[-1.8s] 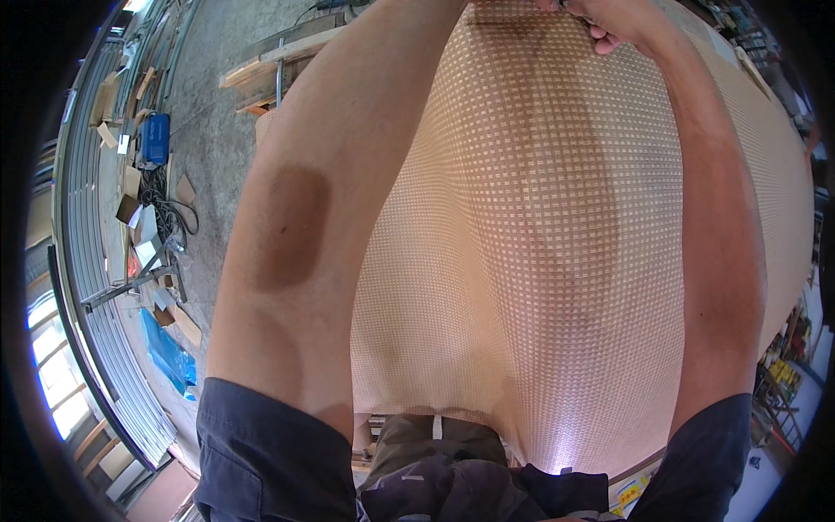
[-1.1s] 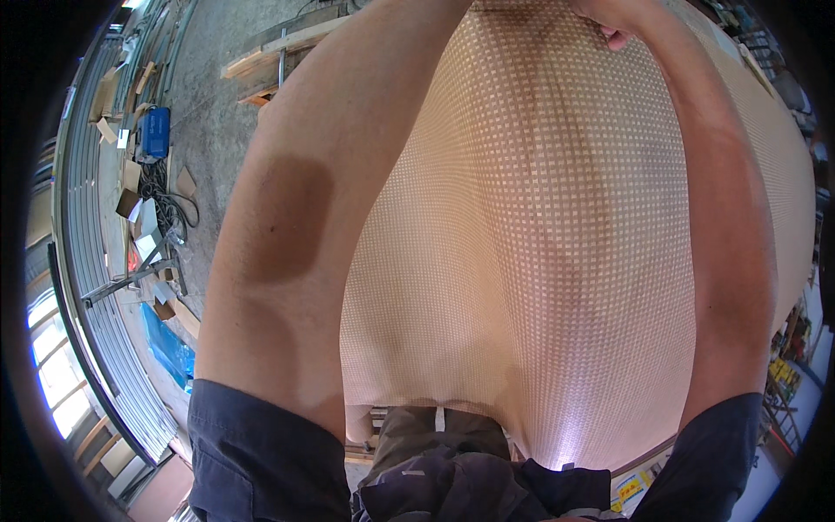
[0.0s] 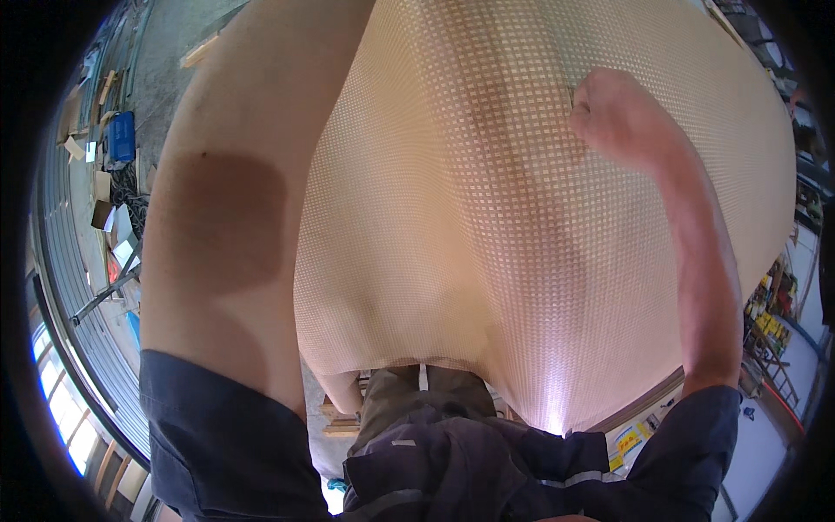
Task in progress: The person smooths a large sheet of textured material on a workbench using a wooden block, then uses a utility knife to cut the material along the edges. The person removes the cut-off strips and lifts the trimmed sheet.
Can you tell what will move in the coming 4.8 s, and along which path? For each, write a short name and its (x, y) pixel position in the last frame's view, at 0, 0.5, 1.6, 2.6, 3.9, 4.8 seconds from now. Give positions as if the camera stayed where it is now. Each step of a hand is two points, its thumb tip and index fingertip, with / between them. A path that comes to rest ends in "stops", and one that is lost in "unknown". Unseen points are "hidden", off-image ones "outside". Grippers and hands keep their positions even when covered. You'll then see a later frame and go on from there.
utility knife: (573, 98) (588, 177) (582, 333) (568, 371) (540, 437) (510, 452)
roll of tan textured material with loose end: (417, 222) (414, 221) (421, 257) (442, 339) (381, 284) (381, 284)
left hand: outside outside (605, 81)/(607, 45) (573, 290)/(575, 275) (416, 336)/(398, 308) (563, 304)/(536, 270)
right hand: (588, 108)/(600, 122) (599, 197)/(605, 208) (583, 354)/(589, 356) (575, 385)/(573, 383) (538, 445)/(533, 446) (505, 455)/(504, 455)

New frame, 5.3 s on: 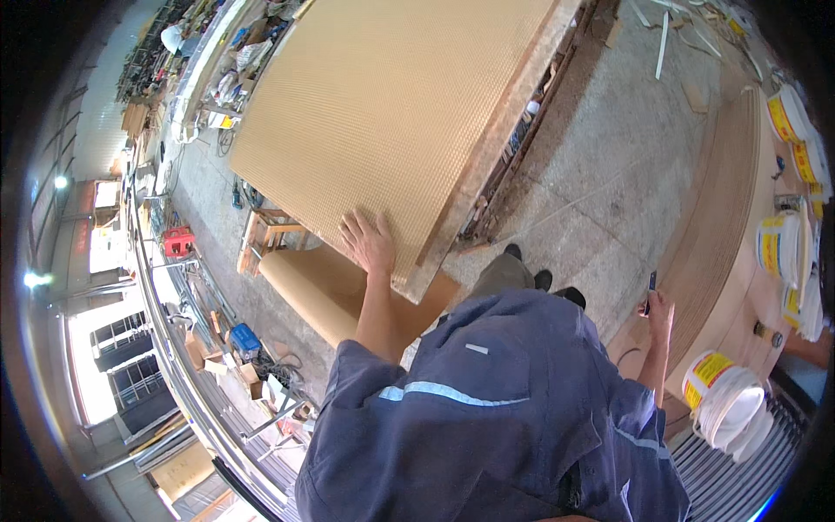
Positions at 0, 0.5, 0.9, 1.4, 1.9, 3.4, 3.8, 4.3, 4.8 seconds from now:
utility knife: (651, 287) (647, 244) (663, 211) (674, 168) (702, 114) (714, 23) (707, 12) (706, 2) outside
left hand: (381, 217)/(351, 211) (449, 155)/(419, 134) (505, 74)/(479, 51) (533, 18)/outside outside outside outside outside outside
right hand: (650, 290)/(644, 299) (648, 249)/(644, 257) (663, 215)/(660, 225) (674, 170)/(673, 177) (702, 116)/(702, 122) (714, 23)/(714, 26) (708, 12)/(708, 14) (707, 2)/(708, 5) outside

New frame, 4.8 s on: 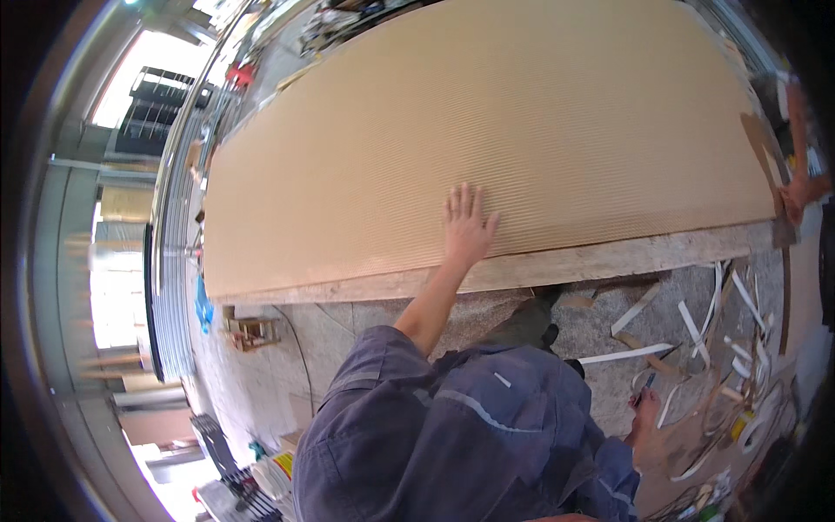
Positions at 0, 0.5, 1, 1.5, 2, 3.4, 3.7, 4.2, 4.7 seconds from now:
utility knife: (647, 386) (577, 357) (394, 262) (280, 253) (266, 272) (210, 280) stops
left hand: (497, 214)/(479, 187) (399, 229)/(380, 209) (288, 253)/(275, 249) (268, 264)/(257, 259) (241, 270)/(234, 266) (212, 295)/(216, 296) (211, 288)/(218, 293) stops
right hand: (645, 388)/(640, 395) (576, 361)/(571, 369) (396, 269)/(397, 279) (282, 256)/(284, 263) (268, 275)/(268, 282) (211, 281)/(212, 284) stops

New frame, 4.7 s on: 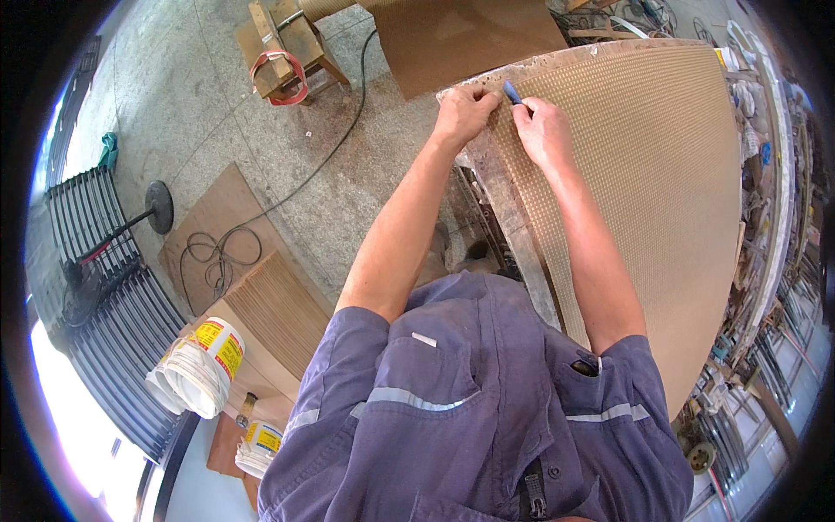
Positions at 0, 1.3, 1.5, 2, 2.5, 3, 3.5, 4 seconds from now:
utility knife: (514, 97) (509, 95) (510, 94) (509, 93) (508, 93) (507, 93) (501, 94) (532, 152)
right hand: (520, 105)/(523, 112) (516, 104)/(522, 111) (517, 104)/(522, 110) (516, 104)/(522, 110) (516, 103)/(522, 110) (515, 101)/(523, 110) (512, 102)/(516, 102) (544, 162)/(546, 162)

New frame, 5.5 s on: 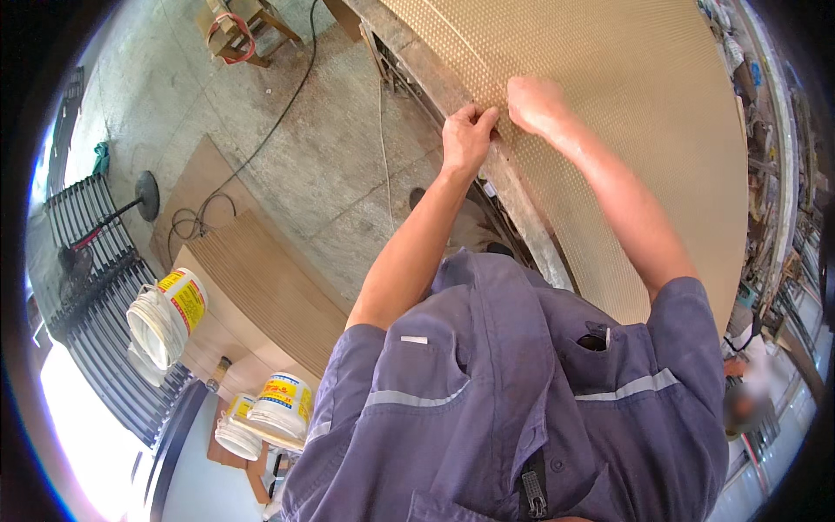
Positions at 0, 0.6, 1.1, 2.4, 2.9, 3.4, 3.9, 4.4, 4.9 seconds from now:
long tan textured strip: (493, 111) (522, 150) (549, 219) (599, 317) (602, 337) (608, 354) (614, 368) (615, 382) (617, 395)
left hand: (494, 110)/(493, 120) (488, 104)/(489, 110) (459, 102)/(460, 99) (586, 277)/(582, 267) (575, 261)/(568, 251) (613, 374)/(607, 370) (613, 370)/(606, 365) (611, 362)/(608, 356) (615, 381)/(609, 372)
right hand: (521, 104)/(523, 102) (584, 223)/(589, 225) (600, 290)/(604, 290) (619, 330)/(621, 327) (622, 370)/(626, 369) (622, 369)/(623, 366) (627, 373)/(627, 369) (628, 396)/(630, 395) (628, 406)/(629, 404)

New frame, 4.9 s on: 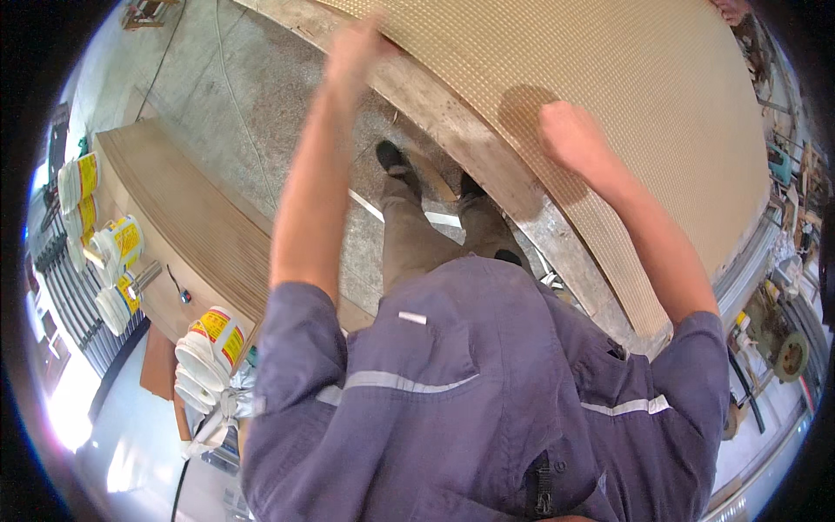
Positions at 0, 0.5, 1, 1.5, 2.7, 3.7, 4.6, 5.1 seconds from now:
utility knife: hidden hidden hidden hidden (652, 335) (558, 387) (544, 358) (632, 332)
long tan textured strip: (463, 81) (536, 142) (561, 176) (586, 220) (587, 223) (516, 281) (513, 241) (513, 241)
left hand: (378, 16)/(386, 28) (511, 123)/(512, 136) (503, 117)/(506, 124) (538, 153)/(524, 152) (593, 238)/(583, 226) (545, 390)/(535, 389) (467, 399)/(462, 398) (519, 362)/(512, 353)
right hand: (550, 132)/(555, 131) (563, 140)/(572, 139) (624, 237)/(629, 238) (636, 272)/(638, 269) (657, 340)/(659, 338) (559, 389)/(564, 389) (551, 362)/(553, 358) (633, 339)/(632, 331)

